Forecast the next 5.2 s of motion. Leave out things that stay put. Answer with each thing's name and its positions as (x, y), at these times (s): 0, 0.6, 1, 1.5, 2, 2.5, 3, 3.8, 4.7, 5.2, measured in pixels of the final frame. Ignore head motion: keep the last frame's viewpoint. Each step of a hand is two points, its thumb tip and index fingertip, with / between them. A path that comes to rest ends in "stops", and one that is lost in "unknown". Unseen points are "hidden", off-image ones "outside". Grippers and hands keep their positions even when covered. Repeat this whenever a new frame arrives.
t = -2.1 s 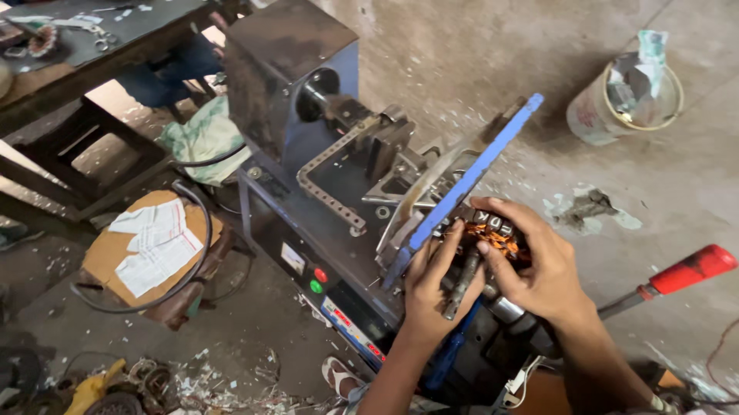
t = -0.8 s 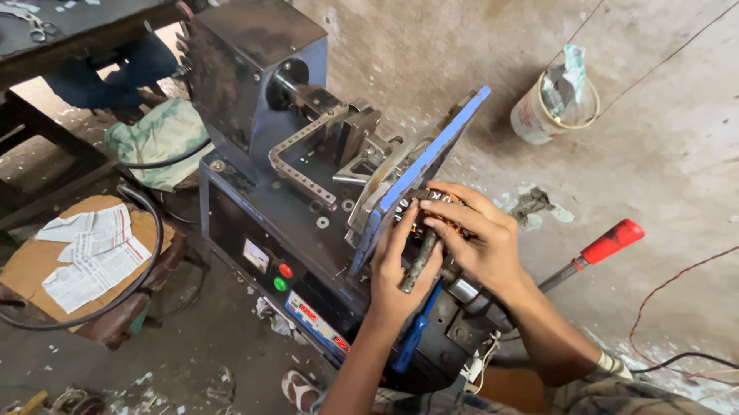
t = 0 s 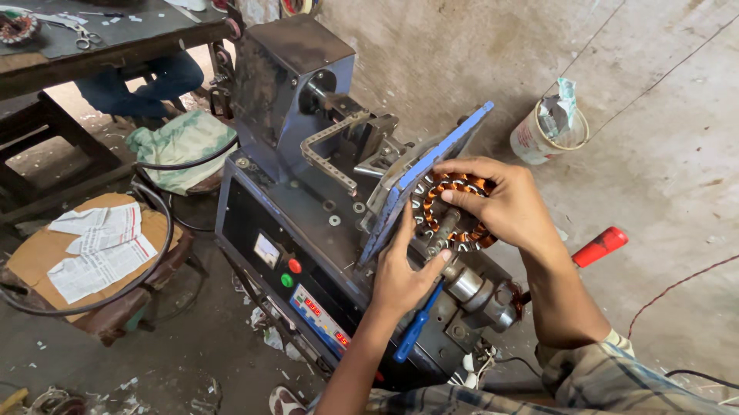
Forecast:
copper-wound fan stator with shaft: (455, 212) (447, 209) (438, 201) (430, 182) (429, 182) (429, 184) (426, 184) (445, 188) (454, 189) (454, 187)
left hand: (446, 253)/(406, 197) (441, 250)/(403, 203) (428, 258)/(399, 207) (283, 302)/(262, 275) (279, 313)/(276, 278) (275, 298)/(267, 274) (368, 267)/(382, 250) (405, 201)/(417, 190) (411, 194)/(425, 185) (406, 203)/(423, 182)
right hand: (444, 196)/(439, 168) (433, 192)/(436, 165) (422, 183)/(417, 155) (420, 179)/(408, 154) (422, 181)/(407, 153) (412, 183)/(401, 157) (413, 181)/(402, 151) (428, 180)/(416, 156) (439, 178)/(427, 157) (437, 175)/(427, 155)

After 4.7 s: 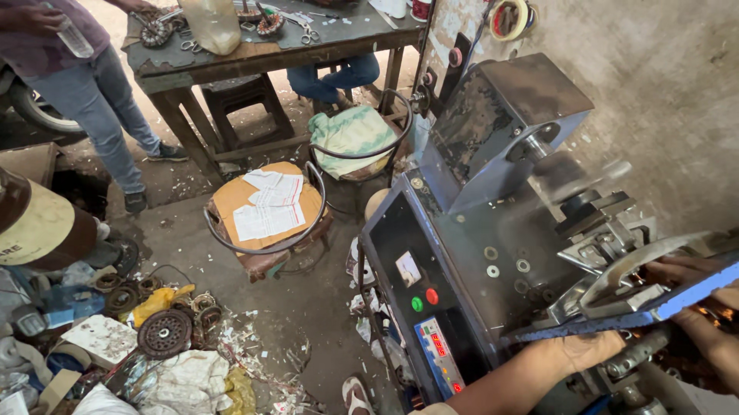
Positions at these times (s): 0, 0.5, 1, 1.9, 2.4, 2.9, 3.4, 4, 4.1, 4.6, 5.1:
copper-wound fan stator with shaft: (684, 320) (690, 322) (695, 324) (695, 321) (691, 330) (674, 343) (667, 339) (673, 342) (671, 341) (673, 342) (680, 343)
left hand: (606, 295)/(628, 290) (605, 314)/(630, 288) (594, 322)/(637, 293) (590, 322)/(634, 289) (594, 309)/(619, 289) (602, 317)/(627, 300) (605, 317)/(632, 301) (607, 319)/(634, 305) stops
right hand: (667, 301)/(656, 268) (667, 299)/(659, 266) (670, 300)/(660, 268) (672, 298)/(659, 267) (678, 321)/(664, 279) (666, 328)/(658, 286) (665, 331)/(658, 292) (664, 330)/(658, 290) (663, 330)/(656, 290) (670, 334)/(662, 289) (671, 332)/(667, 286)

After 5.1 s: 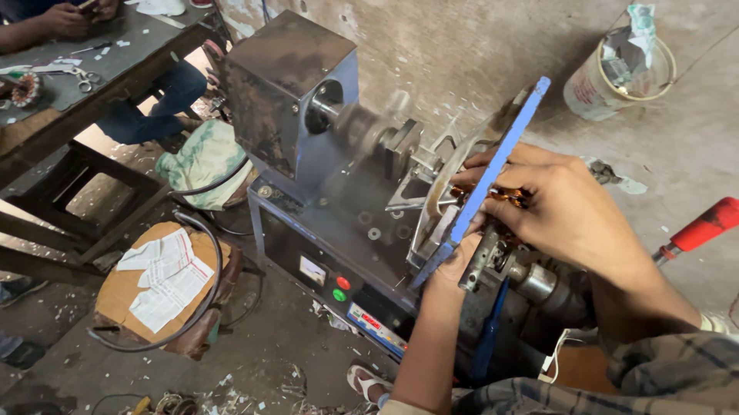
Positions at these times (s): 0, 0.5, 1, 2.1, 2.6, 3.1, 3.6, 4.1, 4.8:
copper-wound fan stator with shaft: (503, 205) (499, 205) (501, 203) (501, 199) (490, 210) (492, 207) (504, 221) (505, 228) (505, 228)
left hand: (459, 215)/(477, 186) (461, 215)/(480, 185) (463, 216)/(476, 187) (460, 207)/(473, 186) (457, 215)/(491, 200) (463, 214)/(479, 185) (460, 203)/(476, 177) (456, 209)/(474, 178) (466, 214)/(474, 184)
right hand: (483, 208)/(461, 173) (480, 207)/(458, 177) (480, 205)/(459, 172) (479, 204)/(458, 177) (473, 208)/(451, 180) (479, 216)/(457, 186) (498, 227)/(484, 201) (501, 238)/(483, 205) (492, 233)/(480, 203)

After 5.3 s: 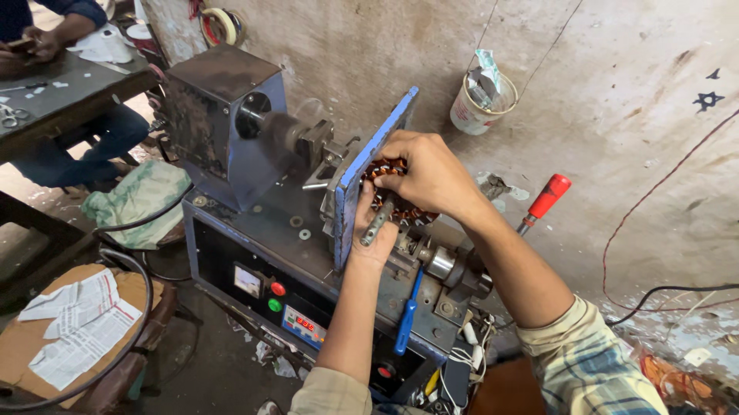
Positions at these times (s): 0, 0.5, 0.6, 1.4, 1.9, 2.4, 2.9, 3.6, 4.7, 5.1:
left hand: (367, 184)/(379, 165) (362, 183)/(374, 162) (367, 182)/(376, 161) (377, 198)/(394, 176) (392, 270)/(399, 243) (231, 123)/(256, 152) (394, 234)/(369, 207) (408, 213)/(367, 185) (402, 213)/(363, 188) (400, 215)/(362, 188)

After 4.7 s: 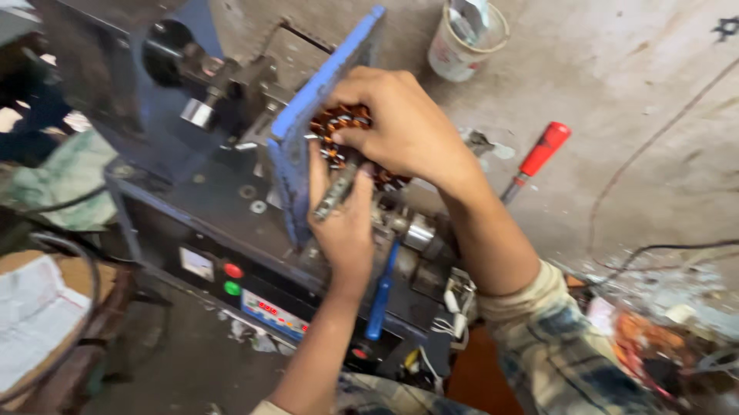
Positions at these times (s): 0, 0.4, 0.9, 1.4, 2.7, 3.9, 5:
copper-wound fan stator with shaft: (358, 148) (357, 148) (355, 148) (357, 148) (379, 151) (421, 150) (389, 126)
left hand: (367, 170)/(317, 140) (365, 172)/(316, 141) (364, 173)/(315, 142) (366, 173)/(315, 141) (380, 179)/(348, 134) (405, 154)/(378, 99) (336, 145)/(347, 112)
right hand: (339, 138)/(321, 104) (336, 142)/(315, 105) (338, 141)/(319, 108) (338, 142)/(319, 106) (381, 158)/(379, 100) (422, 130)/(416, 109) (348, 101)/(342, 77)

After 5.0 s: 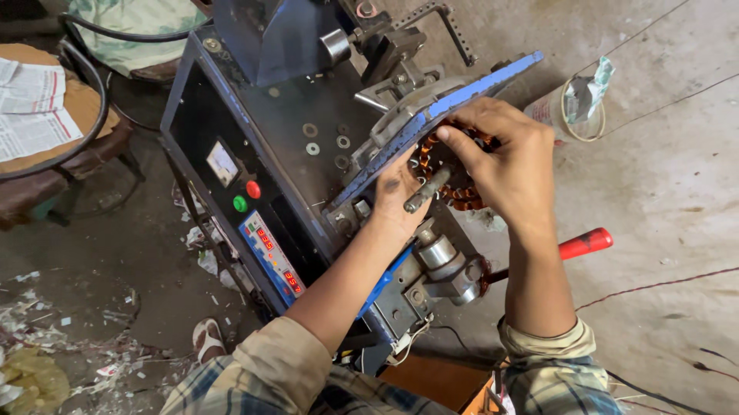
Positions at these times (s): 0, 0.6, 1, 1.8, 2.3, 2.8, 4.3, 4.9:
copper-wound fan stator with shaft: (457, 167) (455, 160) (455, 161) (452, 164) (450, 161) (442, 153) (437, 159) (440, 159)
left hand: (403, 154)/(422, 128) (384, 195)/(410, 175) (235, 247)/(226, 218) (255, 250)/(253, 225) (399, 156)/(417, 140) (413, 130)/(416, 118) (406, 131)/(414, 121) (405, 135)/(415, 125)
right hand: (445, 133)/(453, 112) (441, 125)/(447, 100) (442, 126)/(451, 104) (436, 129)/(444, 110) (435, 128)/(440, 104) (433, 120)/(442, 98) (433, 125)/(438, 103) (435, 125)/(440, 104)

